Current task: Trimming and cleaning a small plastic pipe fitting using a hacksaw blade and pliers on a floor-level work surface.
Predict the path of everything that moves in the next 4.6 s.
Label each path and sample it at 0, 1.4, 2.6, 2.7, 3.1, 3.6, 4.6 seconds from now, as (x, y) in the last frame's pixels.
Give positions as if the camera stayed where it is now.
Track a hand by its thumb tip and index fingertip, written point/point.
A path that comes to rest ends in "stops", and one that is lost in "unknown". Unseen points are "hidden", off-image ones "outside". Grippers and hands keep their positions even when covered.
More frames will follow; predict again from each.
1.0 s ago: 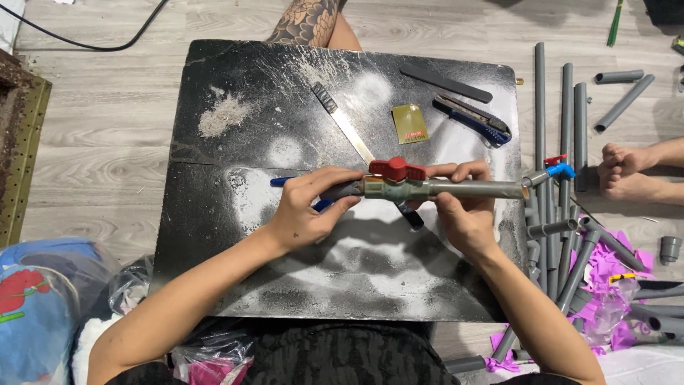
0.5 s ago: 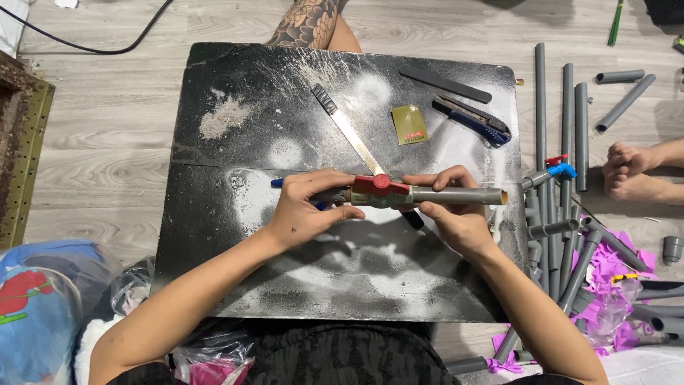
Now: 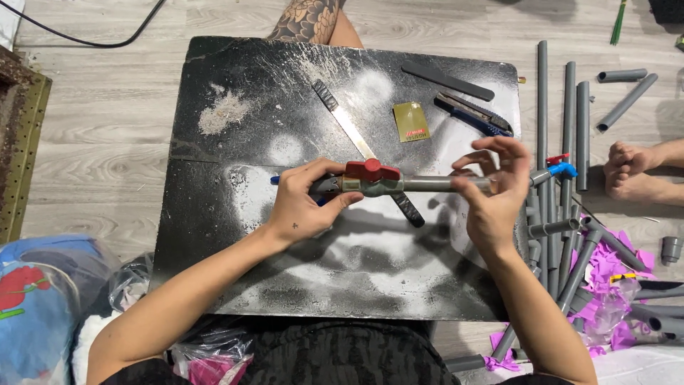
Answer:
red-handled ball valve with grey pipes: (374, 181) (381, 208) (391, 201) (391, 202) (389, 213) (392, 208) (382, 215)
left hand: (361, 194)/(353, 172) (364, 219)/(356, 201) (356, 210)/(357, 192) (357, 211)/(356, 194) (367, 228)/(371, 200) (369, 222)/(371, 189) (370, 226)/(370, 204)
right hand: (450, 178)/(499, 140) (402, 225)/(402, 203) (410, 214)/(409, 194) (411, 215)/(408, 192) (405, 218)/(403, 202) (409, 215)/(407, 198) (403, 221)/(390, 198)

